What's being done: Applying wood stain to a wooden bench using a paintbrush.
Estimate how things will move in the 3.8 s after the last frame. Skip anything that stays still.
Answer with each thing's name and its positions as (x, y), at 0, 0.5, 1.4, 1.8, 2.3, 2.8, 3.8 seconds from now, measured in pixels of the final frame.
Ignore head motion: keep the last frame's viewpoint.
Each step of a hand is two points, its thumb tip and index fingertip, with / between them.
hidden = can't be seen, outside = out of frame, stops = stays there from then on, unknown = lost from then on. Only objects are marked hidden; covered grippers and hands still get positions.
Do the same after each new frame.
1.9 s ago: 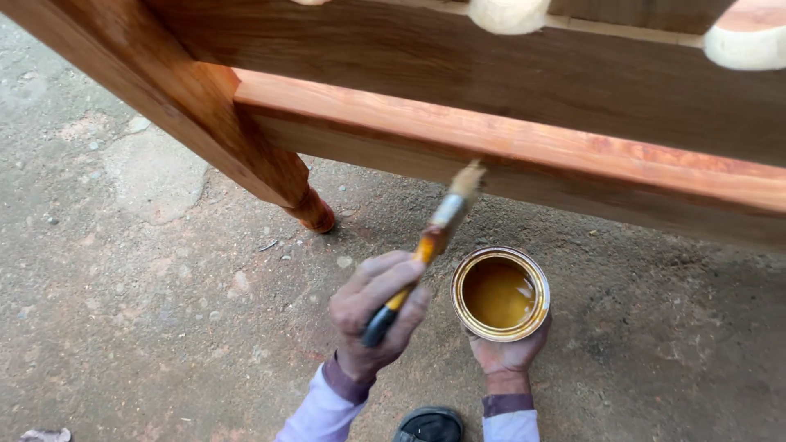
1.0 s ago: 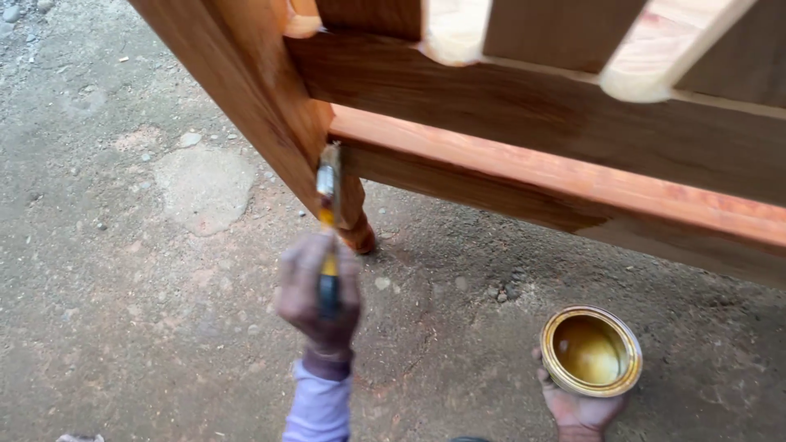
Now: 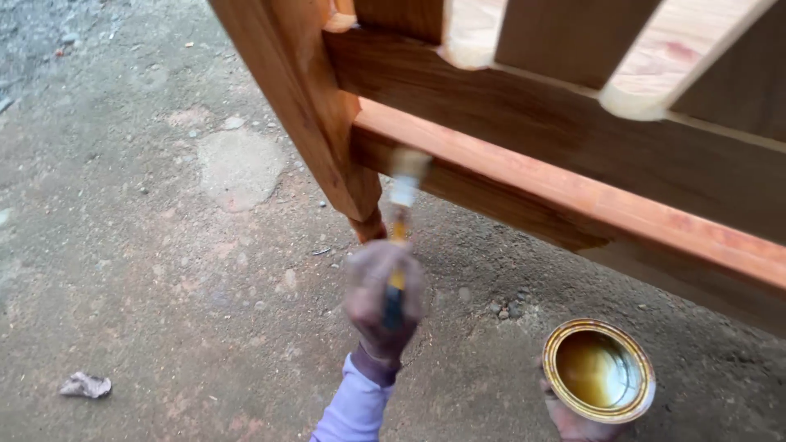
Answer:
paintbrush with yellow and black handle: (399, 233) (384, 226) (574, 292) (431, 256) (478, 267) (396, 227) (485, 278)
open tin can of wood stain: (598, 372) (621, 382) (669, 405) (665, 397) (679, 397) (685, 393) (699, 398)
left hand: (432, 265)/(428, 251) (393, 242)/(390, 221) (577, 319)/(585, 301) (432, 268)/(432, 255) (475, 287)/(475, 275) (402, 241)/(396, 226) (500, 308)/(492, 293)
right hand: (628, 370)/(585, 333) (663, 397)/(615, 347) (710, 408)/(660, 361) (716, 398)/(678, 363) (721, 404)/(673, 371) (683, 374)/(642, 357) (731, 411)/(673, 368)

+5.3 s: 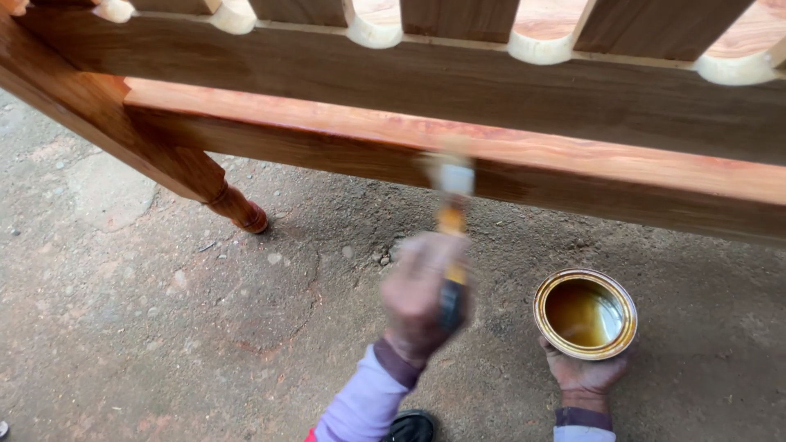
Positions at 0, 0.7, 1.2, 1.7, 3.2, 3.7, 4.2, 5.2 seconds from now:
paintbrush with yellow and black handle: (452, 230) (511, 232) (524, 248) (351, 232) (389, 207) (324, 212) (514, 250) (531, 241)
open tin can of wood stain: (585, 317) (596, 325) (616, 328) (663, 338) hidden hidden (620, 300) (620, 314)
left hand: (461, 260)/(458, 236) (506, 259)/(508, 235) (532, 262)/(525, 245) (367, 246)/(359, 232) (404, 224)/(395, 211) (340, 218)/(330, 206) (520, 279)/(517, 258) (545, 266)/(539, 251)
right hand: (636, 328)/(592, 294) (664, 333)/(613, 298) (692, 338)/(629, 295) (741, 362)/(681, 315) unknown

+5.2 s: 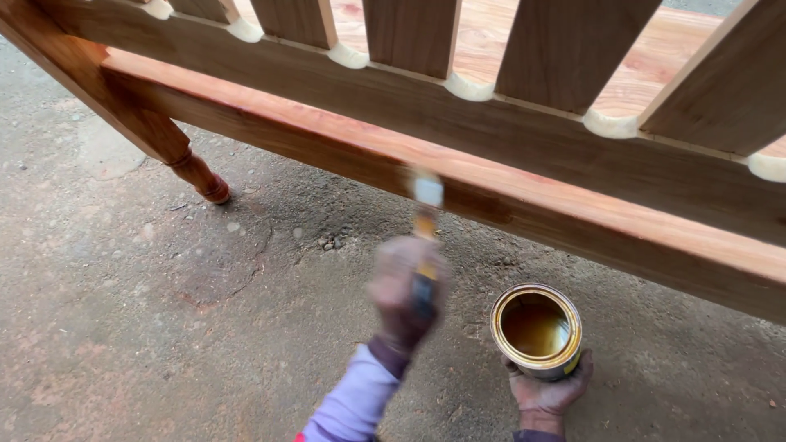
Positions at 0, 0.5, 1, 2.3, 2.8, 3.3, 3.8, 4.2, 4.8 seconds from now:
paintbrush with yellow and black handle: (425, 233) (303, 197) (490, 305) (462, 325) (492, 328) (534, 353) (534, 323) (434, 276) (383, 267)
open tin can of wood stain: (537, 331) (538, 334) (532, 333) (497, 362) (516, 353) (541, 365) (579, 369) (609, 385) (637, 390)
left hand: (434, 256)/(430, 242) (312, 214)/(302, 198) (486, 341)/(494, 315) (463, 333)/(461, 317) (487, 323)/(490, 316) (511, 340)/(518, 333) (521, 349)/(522, 320) (451, 295)/(441, 279) (390, 281)/(382, 265)
right hand: (593, 353)/(554, 318) (596, 358)/(554, 325) (583, 354)/(545, 321) (552, 374)/(521, 338) (586, 368)/(547, 332) (612, 384)/(574, 346) (640, 397)/(593, 353) (672, 408)/(624, 357) (694, 425)/(637, 369)

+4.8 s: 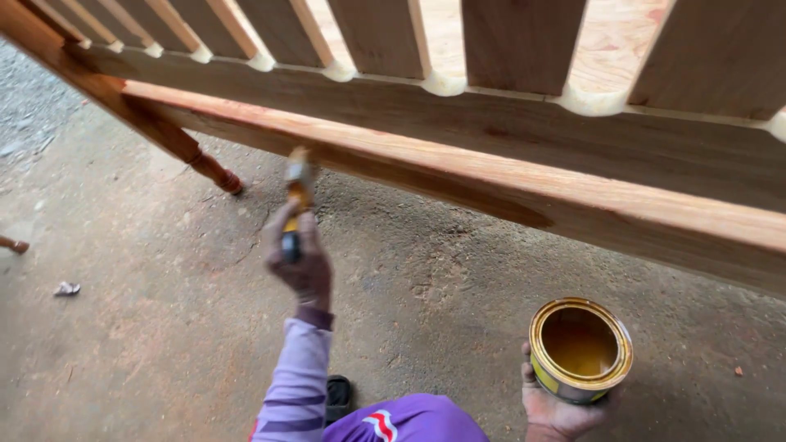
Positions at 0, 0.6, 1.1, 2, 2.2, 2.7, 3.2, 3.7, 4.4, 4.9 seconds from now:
paintbrush with yellow and black handle: (296, 206) (331, 200) (288, 187) (398, 231) (291, 184) (339, 205) (284, 198) (304, 198) (377, 230) (511, 267)
open tin can of wood stain: (580, 350) (597, 355) (625, 382) (588, 375) (579, 373) (615, 392) (578, 370) (596, 363) (634, 369) (630, 366)
left hand: (302, 218)/(297, 205) (341, 219)/(335, 208) (301, 201)/(295, 194) (392, 247)/(394, 234) (290, 197)/(291, 191) (318, 218)/(331, 206) (274, 213)/(281, 203) (288, 207)/(295, 198) (367, 244)/(372, 233) (509, 290)/(514, 268)
right hand: (629, 384)/(586, 332) (626, 428)/(587, 376) (635, 393)/(602, 355) unknown

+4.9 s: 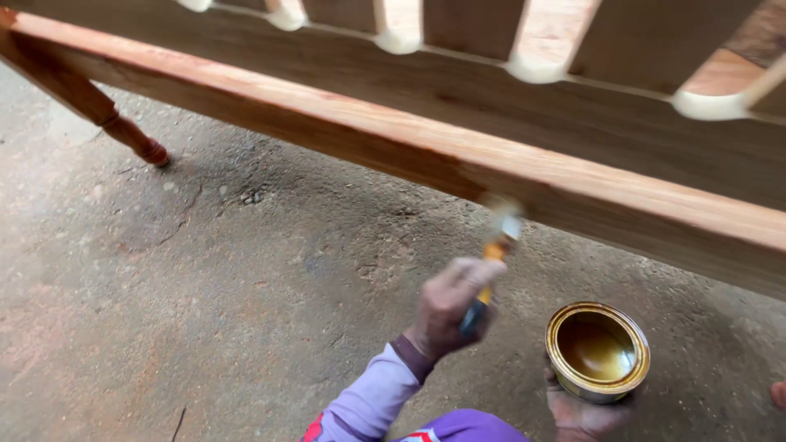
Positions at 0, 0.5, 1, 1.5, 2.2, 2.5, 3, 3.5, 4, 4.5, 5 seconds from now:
paintbrush with yellow and black handle: (491, 260) (350, 198) (319, 205) (419, 221) (493, 247) (399, 229) (596, 294) (582, 335) (633, 380) (656, 366) (657, 384)
open tin can of wood stain: (597, 352) (612, 358) (628, 356) (630, 359) (628, 357) (626, 359) (615, 325) (598, 342) (601, 368) (593, 363) (601, 368)
left hand: (490, 284)/(495, 261) (367, 218)/(361, 203) (346, 220)/(342, 201) (416, 241)/(420, 225) (488, 277)/(493, 256) (410, 246)/(400, 223) (586, 326)/(595, 300) (572, 365)/(585, 336) (641, 392)/(641, 386) (663, 379)/(644, 378) (657, 396)/(634, 386)
right hand: (640, 377)/(603, 334) (664, 388)/(613, 336) (674, 392)/(624, 338) (675, 397)/(631, 341) (683, 391)/(628, 338) (681, 394)/(636, 339) (676, 361)/(632, 315) (666, 356)/(620, 314) (664, 394)/(620, 352) (657, 376)/(614, 339) (669, 383)/(625, 345)

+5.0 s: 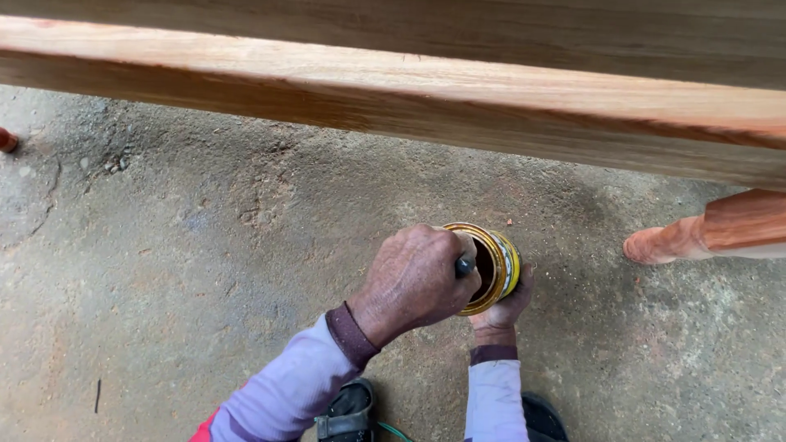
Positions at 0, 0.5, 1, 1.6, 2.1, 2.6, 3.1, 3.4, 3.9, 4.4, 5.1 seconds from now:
paintbrush with yellow and black handle: (467, 265) (450, 257) (432, 258) (426, 245) (452, 266) (441, 280) (487, 200) (419, 177) (317, 180) (385, 164) (273, 157)
open tin can of wood stain: (480, 268) (481, 269) (487, 270) (502, 262) (494, 249) (499, 247) (536, 251) (546, 260) (608, 308) (569, 268) (559, 278)
left hand: (465, 275)/(451, 272) (456, 268)/(459, 252) (415, 256)/(430, 248) (384, 238)/(402, 232) (437, 285)/(440, 263) (446, 309)/(448, 283) (482, 234)/(480, 219) (442, 209)/(431, 194) (331, 199)/(323, 185) (398, 193)/(392, 179) (318, 173)/(306, 161)
right hand: (533, 266)/(498, 242) (536, 267)/(502, 244) (550, 270)/(510, 239) (558, 267)/(518, 235) (557, 260)/(518, 227) (557, 260)/(513, 229) (583, 274)/(547, 239) (602, 286)/(566, 250) (651, 330)/(609, 285) (608, 298)/(572, 255) (605, 292)/(564, 255)

